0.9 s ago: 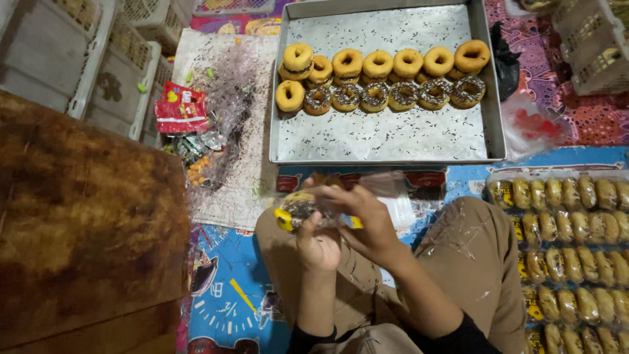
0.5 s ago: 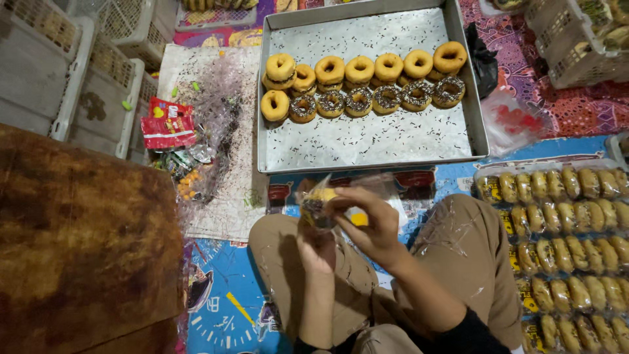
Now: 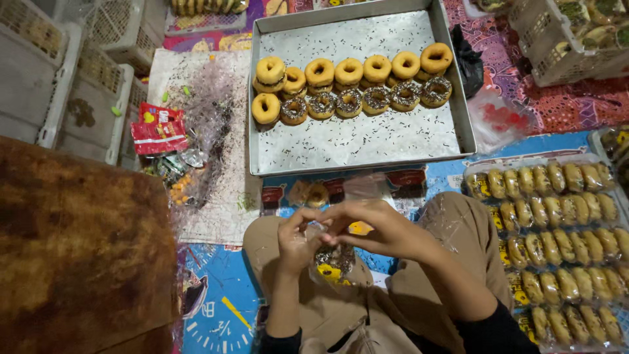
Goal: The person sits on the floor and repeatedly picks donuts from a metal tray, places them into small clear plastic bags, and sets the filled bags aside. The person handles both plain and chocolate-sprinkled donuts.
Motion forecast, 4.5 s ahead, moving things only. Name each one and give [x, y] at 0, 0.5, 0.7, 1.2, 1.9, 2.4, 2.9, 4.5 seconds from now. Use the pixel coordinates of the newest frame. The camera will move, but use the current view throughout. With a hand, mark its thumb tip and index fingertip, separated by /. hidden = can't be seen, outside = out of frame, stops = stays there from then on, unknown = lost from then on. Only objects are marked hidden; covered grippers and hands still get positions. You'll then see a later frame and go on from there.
chocolate-sprinkled donut in clear bag: [334, 261] [354, 272] [354, 262] [331, 253] [309, 244] [303, 257] [358, 214] outside
wrapped donut: [316, 195] [316, 195] [316, 195] [316, 195] [316, 195] [316, 195] [314, 199] outside
left hand: [327, 235]/[323, 218] [347, 249]/[333, 244] [344, 244]/[331, 235] [327, 258]/[319, 256] [287, 211]/[289, 213] [289, 258]/[288, 267] [319, 204]/[303, 189] [396, 275]/[385, 232]
right hand: [335, 241]/[317, 216] [357, 243]/[358, 227] [363, 242]/[360, 230] [340, 262]/[335, 248] [341, 235]/[332, 209] [316, 257]/[322, 255] [360, 212]/[367, 208] outside

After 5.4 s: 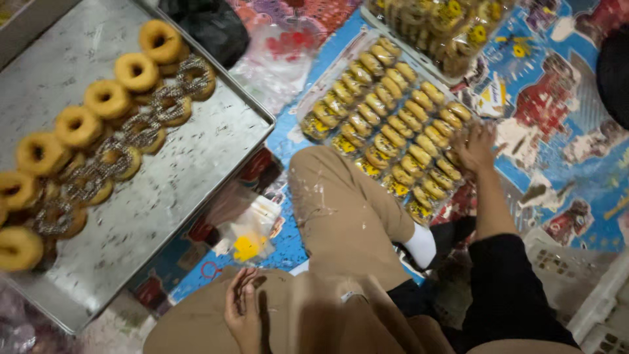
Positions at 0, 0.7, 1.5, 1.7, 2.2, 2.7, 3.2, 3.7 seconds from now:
wrapped donut: [466, 136] [450, 140] hidden hidden hidden hidden hidden hidden
clear plastic bag with yellow logo: hidden hidden [230, 243] [231, 235] [222, 241] outside outside outside
left hand: [248, 286]/[243, 272] [210, 345]/[206, 331] [229, 260]/[211, 258] [237, 247]/[215, 249] [248, 273]/[243, 259] outside outside outside
right hand: [457, 138]/[480, 125] [475, 159]/[471, 156] [241, 235]/[241, 227] [230, 226]/[228, 223] [255, 258]/[234, 246] outside outside/[56, 334] outside

